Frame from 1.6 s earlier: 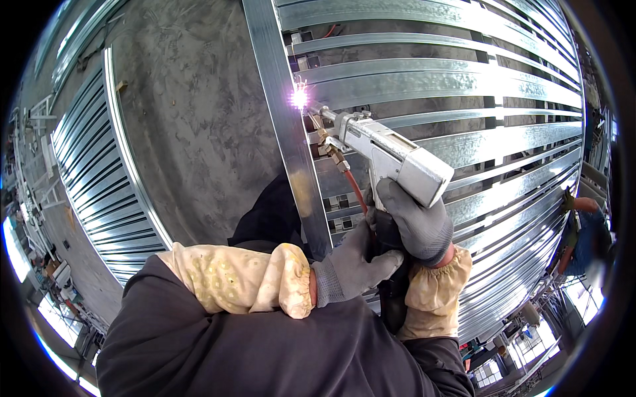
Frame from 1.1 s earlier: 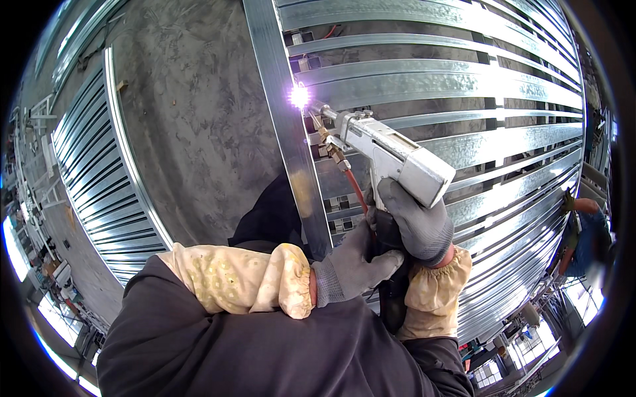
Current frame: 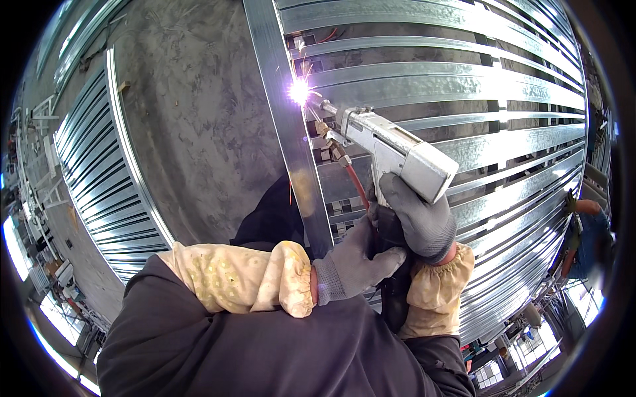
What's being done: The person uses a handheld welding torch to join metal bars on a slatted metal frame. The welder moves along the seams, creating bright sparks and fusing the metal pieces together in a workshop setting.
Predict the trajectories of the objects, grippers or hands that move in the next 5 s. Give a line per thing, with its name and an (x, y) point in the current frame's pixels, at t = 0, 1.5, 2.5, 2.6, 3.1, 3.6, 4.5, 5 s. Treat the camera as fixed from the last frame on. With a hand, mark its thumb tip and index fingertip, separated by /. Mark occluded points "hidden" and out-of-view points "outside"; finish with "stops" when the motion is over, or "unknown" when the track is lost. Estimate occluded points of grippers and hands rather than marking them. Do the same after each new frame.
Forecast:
silver handheld laser welding torch: (392, 146) (391, 133) (390, 126) (390, 126) (390, 129) (391, 129) (406, 130) (401, 127)
left hand: (399, 257)/(396, 219) (402, 244)/(396, 213) (402, 236)/(397, 201) (401, 237)/(397, 200) (402, 240)/(397, 205) (402, 243)/(397, 207) (249, 53)/(244, 46) (257, 39)/(248, 40)
right hand: (381, 195)/(377, 177) (386, 182)/(379, 169) (384, 169)/(379, 152) (385, 167)/(380, 151) (385, 171)/(379, 160) (385, 172)/(378, 160) (404, 160)/(394, 156) (398, 151)/(384, 143)

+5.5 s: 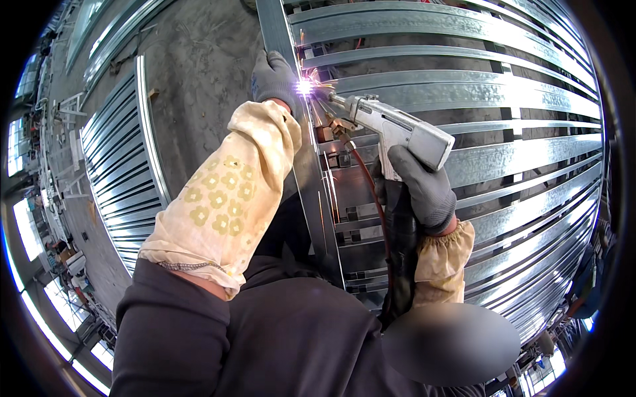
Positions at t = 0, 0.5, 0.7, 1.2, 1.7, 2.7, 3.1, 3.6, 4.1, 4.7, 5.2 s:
silver handheld laser welding torch: (399, 127) (397, 128) (399, 129) (397, 128) (399, 133) (400, 149) (402, 149) (402, 156) (401, 157) (402, 162) (400, 167)
right hand: (393, 152)/(385, 140) (391, 156)/(383, 147) (391, 157)/(384, 148) (390, 154)/(383, 146) (393, 159)/(385, 151) (396, 175)/(386, 169) (395, 174)/(385, 171) (397, 181)/(388, 177) (396, 183)/(386, 180) (396, 189)/(387, 185) (393, 195)/(385, 189)

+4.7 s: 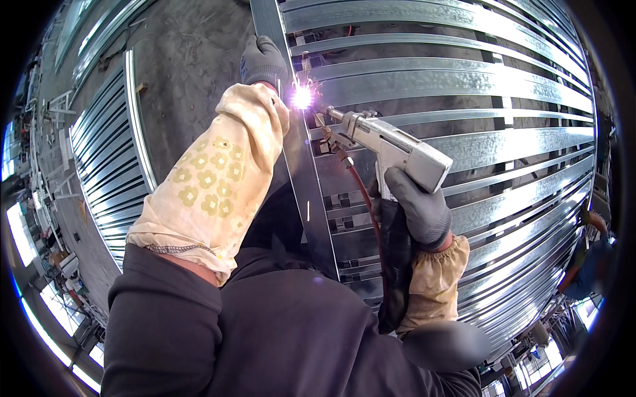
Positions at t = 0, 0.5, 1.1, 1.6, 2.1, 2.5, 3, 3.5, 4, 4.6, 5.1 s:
silver handheld laser welding torch: (395, 146) (393, 151) (393, 150) (391, 156) (392, 157) (392, 160) (392, 164) (391, 166) (391, 167) (396, 166) (402, 130)
right hand: (389, 173)/(380, 170) (387, 179)/(377, 174) (388, 175)/(377, 173) (386, 183)/(376, 178) (388, 182)/(377, 182) (389, 185)/(378, 185) (388, 190)/(379, 184) (384, 202)/(376, 192) (384, 196)/(377, 192) (393, 193)/(383, 182) (398, 156)/(385, 143)

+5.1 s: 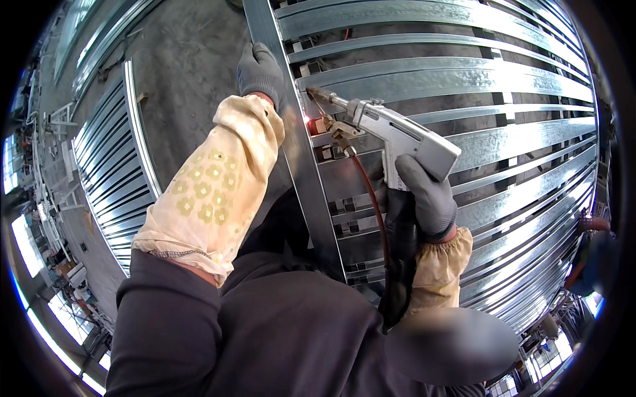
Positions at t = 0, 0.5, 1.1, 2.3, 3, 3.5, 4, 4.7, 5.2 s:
silver handheld laser welding torch: (402, 135) (389, 124) (387, 125) (497, 167) hidden (576, 327) (451, 233) (405, 198) (406, 200)
left hand: (258, 43)/(260, 49) (257, 44)/(257, 49) (256, 43)/(258, 49) (257, 42)/(257, 47) (330, 182)/(285, 139) (334, 182)/(288, 145) (332, 187)/(288, 144) (386, 256)/(385, 237) (392, 256)/(392, 248)
right hand: (400, 161)/(387, 148) (386, 149)/(374, 141) (384, 150)/(372, 144) (510, 204)/(477, 194) (520, 395)/(525, 374) (541, 353)/(535, 333) (458, 250)/(435, 245) (412, 218)/(400, 216) (409, 219)/(398, 209)

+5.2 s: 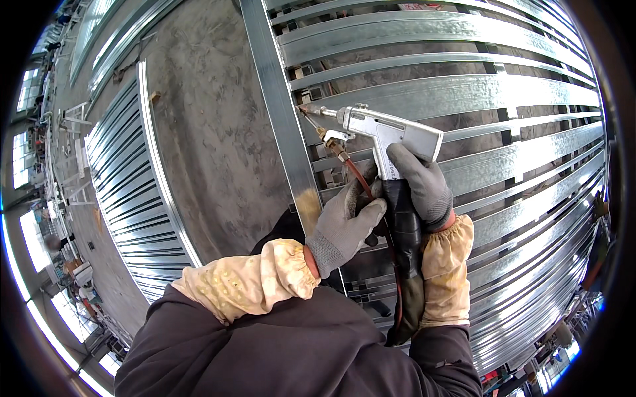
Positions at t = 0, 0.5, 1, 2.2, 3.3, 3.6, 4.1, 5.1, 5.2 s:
silver handheld laser welding torch: (389, 132) (387, 132) (387, 134) (388, 142) (390, 152) (390, 156) (391, 162) (393, 175) (393, 177)
left hand: (381, 203)/(382, 196) (380, 202)/(382, 193) (380, 208)/(382, 194) (384, 218)/(387, 203) (386, 225)/(386, 216) (386, 231)/(388, 219) (387, 236)/(387, 226) (385, 246)/(384, 236) (384, 247)/(383, 237)
right hand: (393, 151)/(382, 145) (391, 154)/(382, 145) (391, 159)/(381, 151) (395, 169)/(383, 159) (392, 173)/(380, 171) (394, 175)/(382, 186) (395, 181)/(383, 193) (392, 198)/(382, 197) (391, 200)/(381, 196)

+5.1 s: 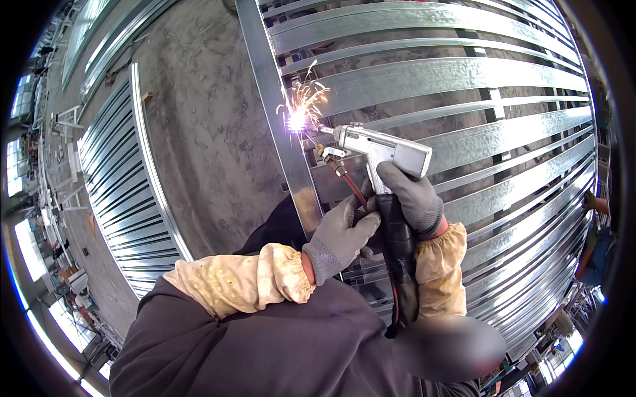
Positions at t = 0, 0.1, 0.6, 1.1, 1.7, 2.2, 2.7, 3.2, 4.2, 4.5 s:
silver handheld laser welding torch: (381, 149) (381, 151) (413, 167) (399, 186) (386, 181) (385, 181) (386, 183) (386, 188) (421, 229) (444, 236)
left hand: (377, 218)/(376, 210) (376, 219)/(375, 212) (392, 229)/(394, 217) (356, 209)/(365, 194) (348, 206)/(357, 202) (347, 211)/(355, 204) (349, 211)/(357, 204) (350, 214)/(358, 207) (363, 233)/(368, 207) (371, 219)/(365, 197)
right hand: (381, 170)/(371, 171) (381, 171)/(371, 170) (420, 185)/(405, 186) (402, 203)/(389, 205) (387, 198)/(375, 205) (387, 197)/(374, 200) (388, 199)/(373, 207) (386, 205)/(375, 202) (422, 251)/(410, 238) (445, 265)/(427, 252)

